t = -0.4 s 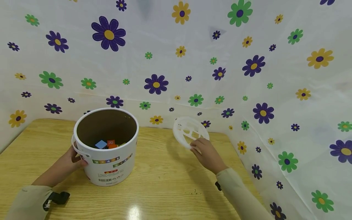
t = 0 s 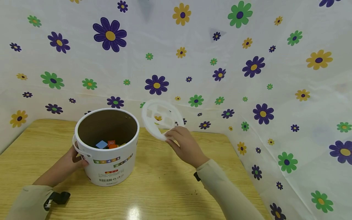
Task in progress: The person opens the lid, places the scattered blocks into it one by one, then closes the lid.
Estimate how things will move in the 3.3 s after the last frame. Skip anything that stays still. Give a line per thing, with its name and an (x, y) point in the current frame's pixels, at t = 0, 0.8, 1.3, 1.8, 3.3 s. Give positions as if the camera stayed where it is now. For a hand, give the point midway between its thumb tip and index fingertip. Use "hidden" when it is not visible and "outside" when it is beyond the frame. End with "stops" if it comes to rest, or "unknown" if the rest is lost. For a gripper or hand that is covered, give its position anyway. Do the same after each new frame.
white round lid with shape cutouts: (162, 120) (107, 123) (107, 128) stops
left hand: (94, 143) (95, 143) (93, 146) (82, 125) (93, 144)
right hand: (167, 138) (125, 141) (124, 144) (133, 128) (137, 140)

